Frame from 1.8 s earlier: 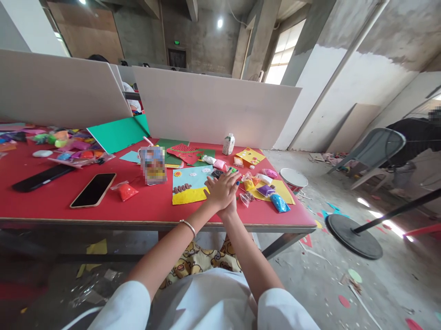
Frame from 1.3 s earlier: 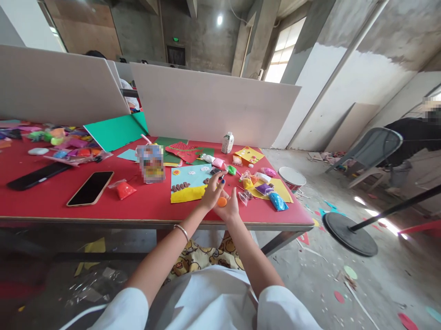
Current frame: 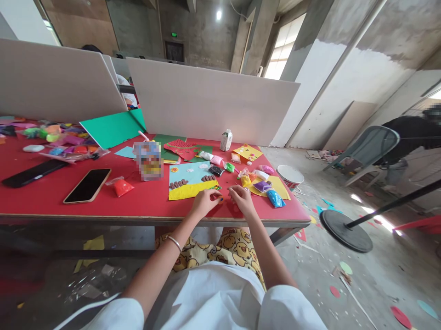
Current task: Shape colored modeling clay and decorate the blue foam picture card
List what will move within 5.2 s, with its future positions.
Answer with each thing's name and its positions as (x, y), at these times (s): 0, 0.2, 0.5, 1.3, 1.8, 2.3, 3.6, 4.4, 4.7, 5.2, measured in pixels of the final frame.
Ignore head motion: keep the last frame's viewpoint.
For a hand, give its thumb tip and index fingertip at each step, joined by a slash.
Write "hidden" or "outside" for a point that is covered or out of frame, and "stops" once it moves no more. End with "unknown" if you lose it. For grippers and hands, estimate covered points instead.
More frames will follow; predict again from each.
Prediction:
left hand: (220, 198)/(222, 196) (218, 198)/(221, 195) (215, 198)/(220, 195) (211, 197)/(217, 194) (220, 205)/(221, 199) (223, 197)/(224, 191) stops
right hand: (229, 188)/(228, 191) (235, 188)/(233, 191) (241, 189)/(237, 189) (242, 183)/(237, 177) (237, 179)/(237, 175) (238, 182)/(237, 176) (231, 186)/(227, 190) (234, 185)/(229, 189) stops

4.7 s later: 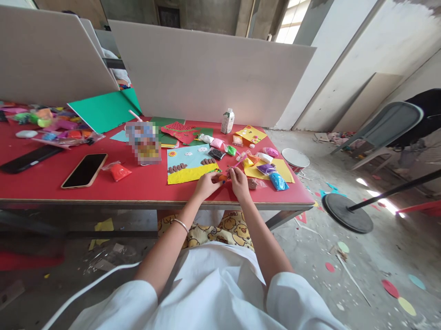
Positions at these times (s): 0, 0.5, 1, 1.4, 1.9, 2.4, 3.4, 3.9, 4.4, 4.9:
left hand: (223, 181)/(225, 178) (223, 181)/(225, 177) (222, 184)/(222, 180) (221, 186)/(221, 179) (221, 187)/(220, 177) (222, 188)/(219, 178) (220, 184)/(218, 180) (222, 177)/(222, 172) (224, 179)/(227, 178) (216, 188)/(223, 186)
right hand: (231, 168)/(227, 172) (233, 168)/(228, 171) (238, 167)/(233, 169) (244, 168)/(240, 166) (235, 162)/(232, 164) (241, 156)/(240, 156) (244, 153)/(245, 151) (241, 156)/(243, 156) (237, 166)/(239, 167) (242, 166)/(238, 164)

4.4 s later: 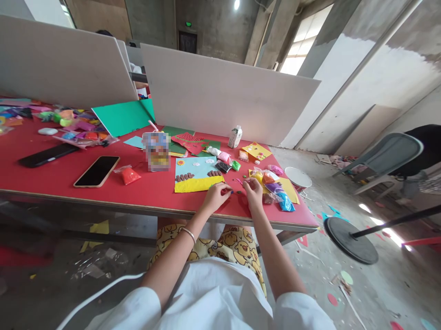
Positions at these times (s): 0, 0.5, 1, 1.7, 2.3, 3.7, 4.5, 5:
orange clay piece: (226, 192) (226, 198) (224, 185) (229, 179) stops
pink sculpting tool: (240, 182) (243, 184) (231, 181) (244, 181) (248, 185) stops
left hand: (230, 192)/(233, 191) (221, 201)/(229, 198) (225, 188)/(225, 185) (230, 180)/(228, 177) (231, 182)/(229, 179) (233, 184)/(231, 180) (232, 182)/(229, 179) (230, 182)/(228, 179)
right hand: (244, 181)/(246, 182) (249, 181)/(246, 179) (234, 181)/(230, 181) (250, 182)/(246, 185) (247, 183)/(242, 184) stops

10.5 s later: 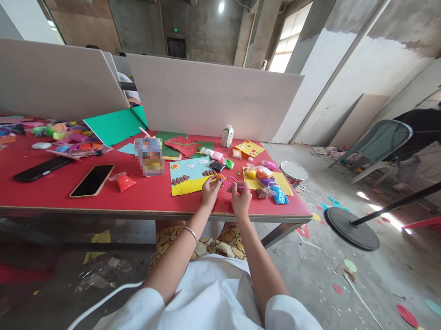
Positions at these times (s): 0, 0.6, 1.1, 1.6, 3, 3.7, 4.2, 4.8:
right hand: (235, 183)/(234, 187) (228, 182)/(233, 181) (230, 182)/(235, 182) (231, 181)/(235, 182) (240, 182)/(238, 181) (226, 188)/(226, 187) stops

